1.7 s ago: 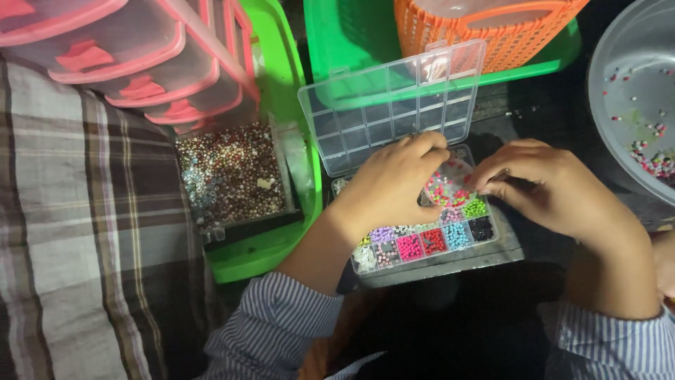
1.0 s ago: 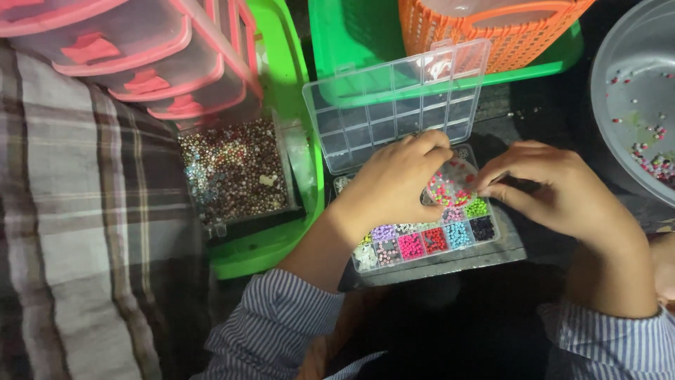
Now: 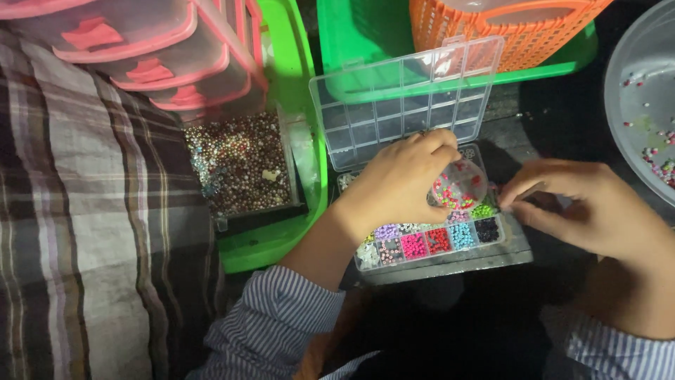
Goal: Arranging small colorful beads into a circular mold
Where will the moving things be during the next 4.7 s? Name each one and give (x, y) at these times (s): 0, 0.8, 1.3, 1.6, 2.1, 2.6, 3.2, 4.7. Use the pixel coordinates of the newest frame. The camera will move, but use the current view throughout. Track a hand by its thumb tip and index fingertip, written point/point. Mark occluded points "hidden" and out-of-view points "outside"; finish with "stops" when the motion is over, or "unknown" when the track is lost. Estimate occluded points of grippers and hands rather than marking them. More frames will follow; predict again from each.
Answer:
thin metal tweezers: (510, 198) (496, 189) (507, 197) (503, 192) (495, 200) (492, 204) (502, 207) (507, 198)
right hand: (521, 218)/(506, 209) (495, 203)/(483, 194) (509, 211)/(500, 207) (501, 207)/(496, 196) (498, 215)/(488, 205) (492, 217)/(486, 211) (501, 221)/(494, 215) (515, 214)/(503, 204)

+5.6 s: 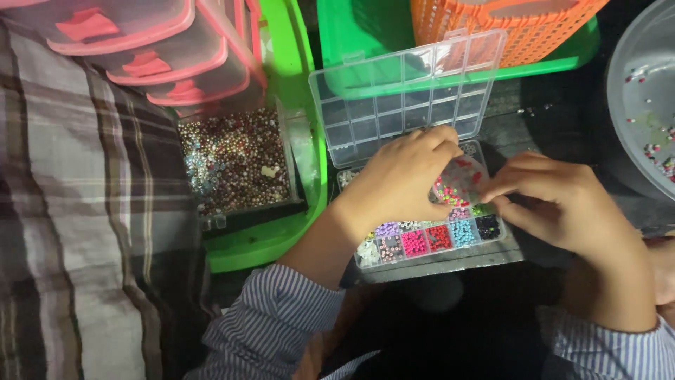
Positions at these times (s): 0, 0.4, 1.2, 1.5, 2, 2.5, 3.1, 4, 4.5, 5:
thin metal tweezers: (494, 194) (510, 176) (489, 168) (507, 187) (502, 180) (490, 188) (511, 194) (500, 184) (500, 196) (490, 196)
right hand: (498, 212)/(489, 200) (506, 192)/(502, 174) (480, 175)/(479, 168) (513, 196)/(509, 187) (498, 194)/(493, 181) (492, 204)/(483, 191) (524, 205)/(518, 198) (497, 193)/(492, 190) (498, 206)/(491, 200) (487, 207)/(494, 199)

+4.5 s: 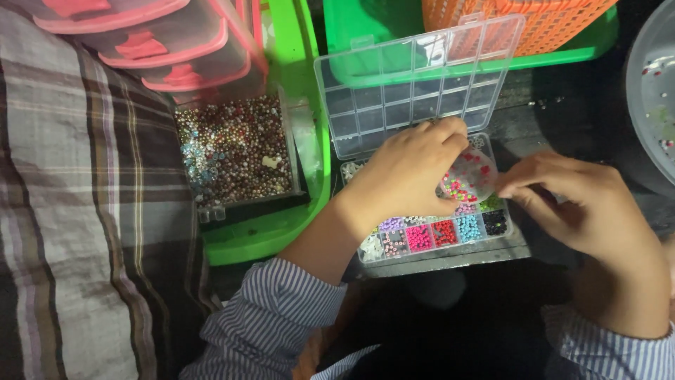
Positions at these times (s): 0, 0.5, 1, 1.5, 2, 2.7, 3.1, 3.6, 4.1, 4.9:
small round clear dish of mixed beads: (468, 176) (466, 174) (464, 170) (462, 169) (460, 170) (465, 178) (464, 177) (456, 181) (468, 178) (453, 184)
thin metal tweezers: (510, 190) (500, 190) (480, 189) (480, 191) (485, 187) (505, 192) (504, 180) (483, 181) (517, 189) (472, 174)
right hand: (508, 200)/(501, 194) (497, 201)/(504, 193) (479, 202)/(472, 191) (478, 202)/(475, 194) (477, 195)/(475, 190) (499, 204)/(498, 197) (503, 191)/(505, 173) (481, 193)/(475, 178) (524, 205)/(521, 188) (479, 189)/(467, 169)

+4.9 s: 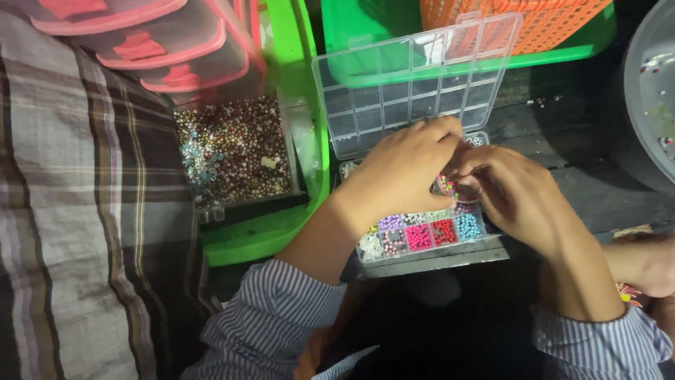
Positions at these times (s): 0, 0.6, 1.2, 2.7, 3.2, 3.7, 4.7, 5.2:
small round clear dish of mixed beads: (450, 183) (466, 177) (461, 178) (463, 179) (463, 178) (466, 181) stops
thin metal tweezers: (469, 173) (516, 193) (494, 191) (497, 199) (497, 194) (518, 200) (487, 210) (500, 206)
left hand: (444, 197)/(450, 155) (444, 201)/(457, 146) (444, 199)/(460, 149) (442, 202)/(459, 147) (443, 204)/(460, 149) (446, 203)/(463, 147) (442, 199)/(476, 150) (445, 198)/(476, 151)
right hand: (476, 188)/(465, 168) (528, 203)/(523, 186) (489, 205)/(488, 195) (496, 212)/(493, 196) (491, 206)/(493, 199) (533, 213)/(529, 201) (484, 223)/(478, 211) (489, 217)/(486, 209)

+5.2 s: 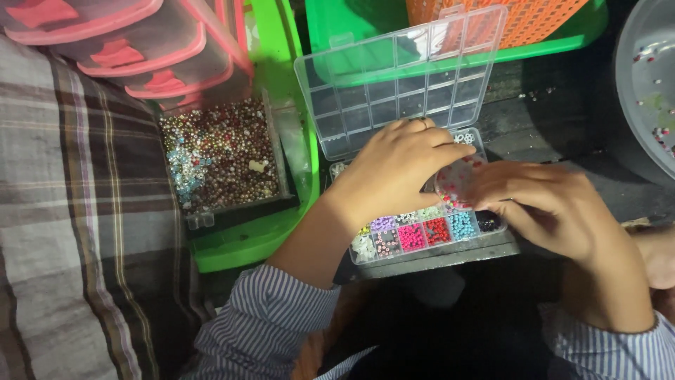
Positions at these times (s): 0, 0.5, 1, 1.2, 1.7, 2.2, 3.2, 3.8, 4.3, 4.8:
small round clear dish of mixed beads: (459, 182) (457, 180) (466, 181) (465, 180) (462, 179) (449, 184) (444, 188) (455, 180) stops
thin metal tweezers: (494, 203) (479, 207) (515, 198) (522, 189) (528, 152) (482, 165) (467, 177) (515, 185) (511, 211) (508, 218)
left hand: (439, 195)/(468, 147) (435, 198)/(470, 148) (433, 194)/(466, 143) (438, 192)/(465, 143) (458, 213)/(464, 129) (443, 205)/(450, 154) (438, 208)/(445, 154) (436, 203)/(456, 148) stops
right hand: (483, 214)/(480, 206) (478, 218)/(470, 208) (518, 215)/(513, 200) (531, 201)/(528, 190) (527, 158)/(533, 147) (472, 181)/(490, 162) (462, 187)/(467, 172) (520, 198)/(529, 179) (521, 226)/(514, 209) (519, 234)/(509, 219)

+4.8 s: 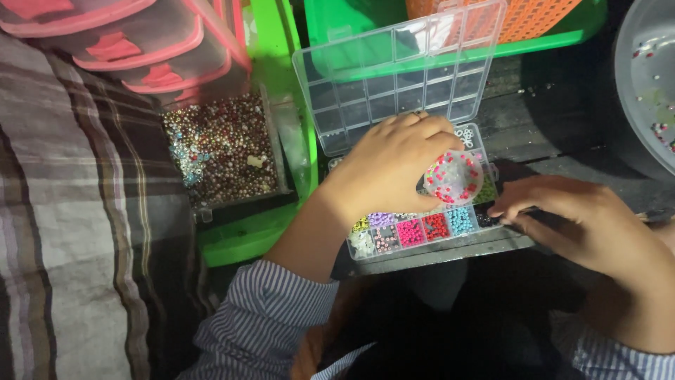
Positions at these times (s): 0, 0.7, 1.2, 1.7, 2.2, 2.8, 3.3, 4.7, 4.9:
small round clear dish of mixed beads: (454, 177) (455, 187) (442, 194) (438, 194) (457, 188) (444, 194) (439, 192) stops
thin metal tweezers: (506, 215) (487, 180) (460, 179) (457, 177) (517, 183) (461, 185) (458, 187) (454, 189) (451, 189)
left hand: (434, 198)/(454, 146) (437, 207)/(448, 157) (438, 212)/(445, 159) (437, 213)/(445, 163) (436, 214)/(458, 158) (437, 209)/(451, 154) stops
right hand: (518, 231)/(507, 216) (478, 189)/(492, 175) (460, 189)/(458, 174) (454, 190)/(451, 171) (518, 197)/(522, 176) (456, 196)/(462, 181) (453, 202)/(446, 182) (452, 207)/(446, 185) (444, 206)/(442, 184)

